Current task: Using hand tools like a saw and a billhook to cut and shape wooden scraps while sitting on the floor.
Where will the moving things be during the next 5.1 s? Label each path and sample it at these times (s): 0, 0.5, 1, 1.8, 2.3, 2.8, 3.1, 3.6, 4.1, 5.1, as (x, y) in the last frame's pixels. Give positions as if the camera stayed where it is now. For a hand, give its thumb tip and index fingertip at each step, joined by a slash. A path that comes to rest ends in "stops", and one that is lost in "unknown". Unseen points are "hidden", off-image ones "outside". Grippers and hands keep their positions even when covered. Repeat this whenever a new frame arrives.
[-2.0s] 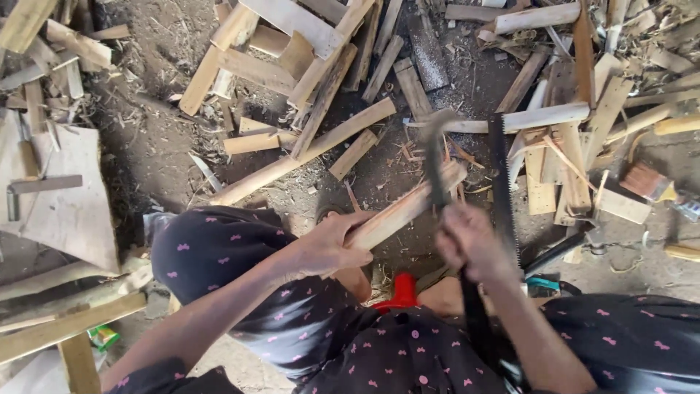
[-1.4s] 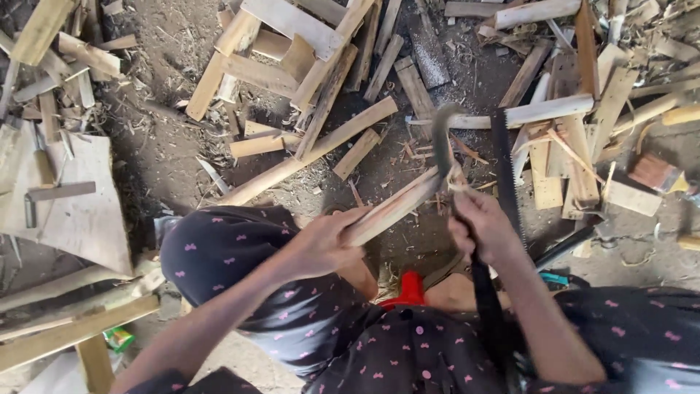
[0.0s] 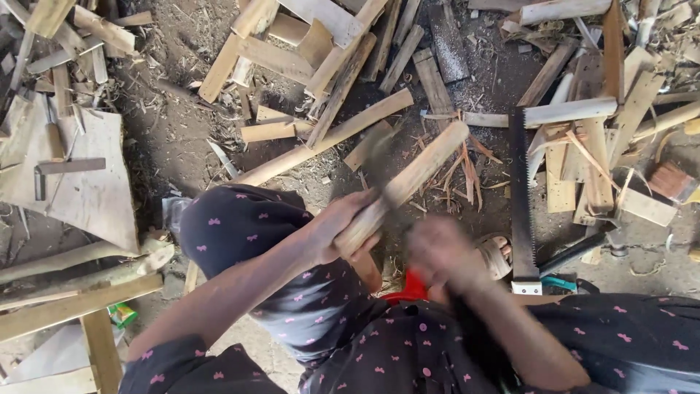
pale wooden stick: (402, 186) (406, 195) (404, 207) (400, 206) (415, 199) (333, 148) (288, 128) (325, 111) (400, 133) (429, 173)
billhook with long black handle: (427, 246) (429, 251) (460, 234) (438, 245) (424, 257) (491, 228) (499, 261) (551, 276) (482, 245) (462, 260)
left hand: (375, 188)/(381, 217) (387, 236)/(395, 195) (383, 247)/(395, 208) (377, 247)/(390, 205) (373, 249)/(391, 216) (309, 180)/(331, 173) (263, 205)/(318, 139) (316, 120)/(329, 96) (394, 109)/(411, 128) (427, 147)/(427, 150)
right hand: (411, 236)/(411, 251) (417, 229)/(412, 252) (451, 206)/(443, 228) (426, 228)/(419, 237) (406, 239)/(412, 263) (487, 183)/(482, 204) (499, 227)/(494, 242) (561, 245)/(535, 253) (481, 214)/(463, 239) (444, 261)/(445, 213)

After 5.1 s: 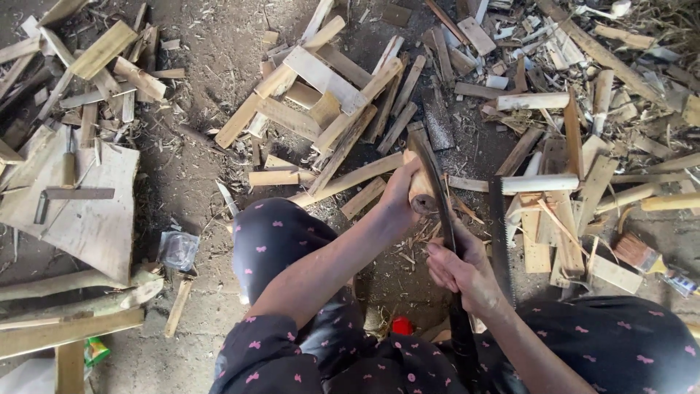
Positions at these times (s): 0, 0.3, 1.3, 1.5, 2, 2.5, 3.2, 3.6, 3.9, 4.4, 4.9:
pale wooden stick: (420, 186) (419, 208) (414, 222) (414, 223) (417, 225) (414, 220) (404, 225) (404, 212) stops
billhook with long black handle: (450, 250) (445, 256) (439, 255) (438, 256) (439, 256) (441, 254) (430, 255) (429, 247) stops
left hand: (419, 161)/(418, 168) (419, 185)/(428, 194) (410, 210)/(415, 218) (409, 211)/(412, 218) (414, 214)/(420, 219) (412, 209)/(418, 214) (409, 238)/(411, 214) (391, 203)/(399, 210) (408, 203)/(412, 208) (397, 198)/(399, 213) (396, 196)/(414, 211)
right hand: (434, 250)/(435, 209) (427, 250)/(420, 228) (419, 241)/(417, 233) (419, 242)/(415, 234) (420, 242)/(418, 240) (424, 231)/(424, 240) (416, 237)/(411, 228) (418, 228)/(412, 207) (420, 235)/(414, 216) (423, 233)/(427, 202) (418, 233)/(416, 212)

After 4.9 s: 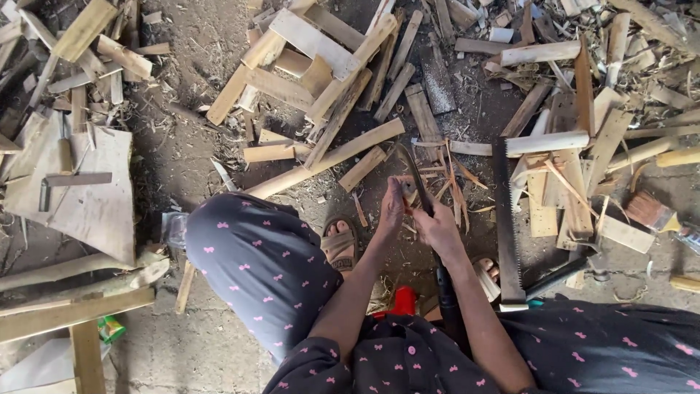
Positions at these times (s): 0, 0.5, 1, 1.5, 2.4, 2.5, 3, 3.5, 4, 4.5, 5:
pale wooden stick: (405, 190) (406, 191) (407, 189) (400, 199) (397, 200) (402, 198) (411, 194) (398, 207) (391, 196) (390, 193) (384, 194)
billhook with long black handle: (434, 228) (435, 226) (436, 224) (423, 232) (415, 230) (416, 231) (432, 237) (420, 244) stops
left hand: (393, 173)/(413, 188) (394, 182)/(418, 180) (393, 182)/(416, 181) (396, 178)/(395, 188) (404, 201)/(398, 193) (400, 205)/(394, 190) (405, 224)/(404, 186) (400, 182)/(399, 207) (377, 181)/(382, 187) (380, 185)/(383, 188) (377, 184)/(371, 182)
right hand: (416, 212)/(415, 189) (419, 210)/(416, 188) (417, 207)/(414, 183) (403, 216)/(404, 183) (407, 220)/(414, 193) (411, 225)/(421, 185) (413, 235)/(412, 190) (407, 224)/(409, 226) (409, 222)/(412, 226) (411, 225)/(413, 229) (403, 221)/(403, 231)

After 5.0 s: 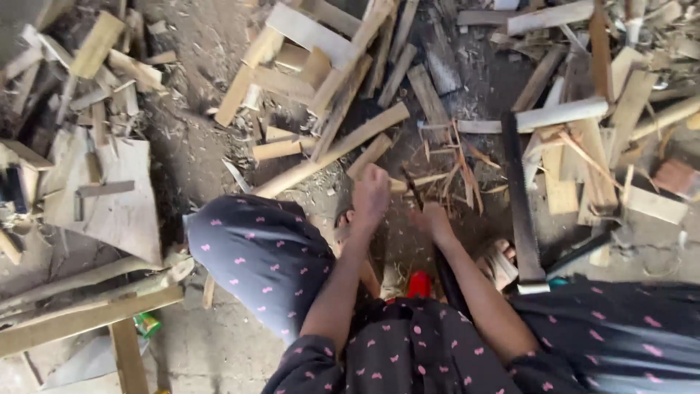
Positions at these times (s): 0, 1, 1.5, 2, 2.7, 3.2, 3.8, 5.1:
pale wooden stick: (390, 184) (401, 216) (391, 194) (393, 203) (390, 202) (395, 203) (400, 179) (363, 135)
billhook with long black handle: (430, 228) (424, 236) (437, 224) (443, 216) (457, 225) (465, 216) (498, 212) (479, 232)
left hand: (382, 174)/(376, 172) (398, 218)/(400, 218) (383, 191)/(388, 195) (382, 192)/(383, 192) (378, 198)/(388, 192) (377, 200)/(389, 194) (369, 189)/(388, 181) (344, 142)/(361, 127)
right hand: (415, 210)/(416, 220) (407, 223)/(408, 233) (432, 214)/(434, 203) (435, 213)/(440, 207) (429, 203)/(434, 218) (443, 194)/(450, 178) (482, 189)/(472, 193) (491, 190)/(456, 200)

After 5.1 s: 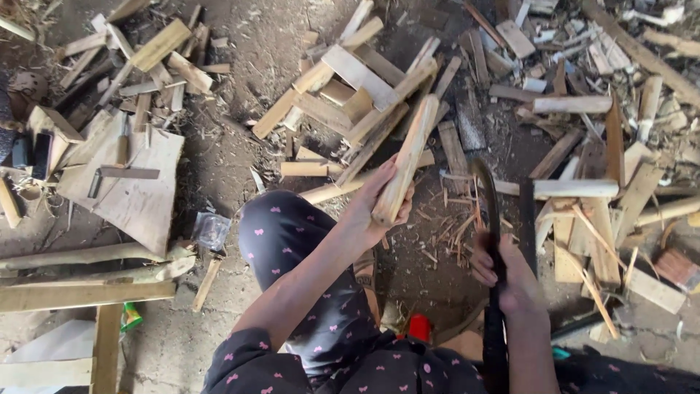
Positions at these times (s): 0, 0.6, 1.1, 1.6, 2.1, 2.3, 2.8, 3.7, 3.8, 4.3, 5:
pale wooden stick: (406, 160) (427, 219) (428, 223) (423, 221) (422, 213) (426, 219) (423, 223) (433, 212) (436, 206) (430, 222) (426, 216)
billhook with long black handle: (495, 268) (457, 264) (456, 264) (450, 262) (448, 257) (448, 259) (466, 251) (454, 251) (457, 248) (451, 258) (447, 259)
left hand: (392, 161)/(402, 154) (436, 194)/(431, 211) (434, 202)/(429, 215) (428, 215)/(423, 219) (426, 208)/(420, 212) (427, 210)/(425, 213) (410, 199)/(416, 205) (418, 223)/(427, 189) (413, 223)/(425, 188) (433, 233)/(441, 201) (435, 223)/(425, 211)
right hand: (511, 231)/(477, 235) (440, 249)/(431, 233) (441, 247)/(433, 232) (427, 237)/(428, 221) (434, 238)/(433, 215) (433, 233)/(437, 210) (457, 233)/(459, 210) (444, 222)/(444, 204) (442, 224)/(445, 214) (436, 239)/(437, 245) (432, 233)/(434, 245)

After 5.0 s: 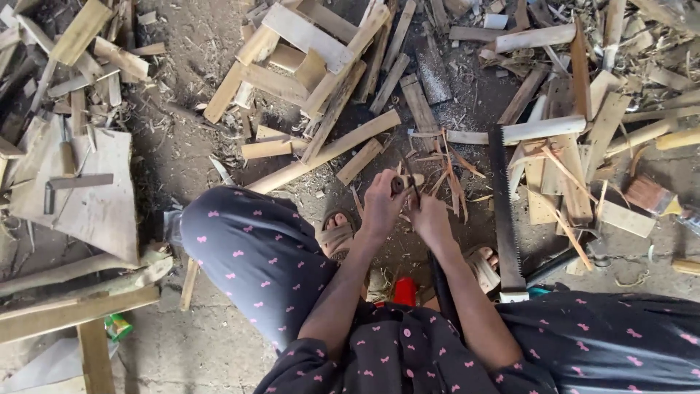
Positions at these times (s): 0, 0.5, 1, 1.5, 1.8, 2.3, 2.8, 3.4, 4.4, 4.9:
pale wooden stick: (399, 185) (398, 175) (403, 181) (404, 180) (401, 177) (405, 172) (410, 176) (404, 176) (411, 177) (404, 178)
billhook with long black handle: (427, 224) (429, 222) (439, 220) (433, 227) (436, 224) (445, 214) (438, 216) (431, 215) (431, 212) (427, 210)
left hand: (409, 191)/(397, 181) (405, 186)/(397, 169) (407, 189)/(406, 171) (407, 189)/(405, 166) (406, 187)/(403, 161) (407, 183)/(405, 156) (411, 188)/(412, 163) (404, 187)/(404, 163) (413, 189)/(412, 160) (416, 193)/(409, 168)
right hand: (409, 200)/(413, 212) (412, 203)/(408, 208) (428, 198)/(422, 217) (423, 188)/(414, 194) (427, 190)/(422, 183) (418, 191)/(426, 196) (415, 198)/(412, 195) (419, 196)/(411, 196) (415, 198)/(423, 180) (415, 197)/(420, 172)

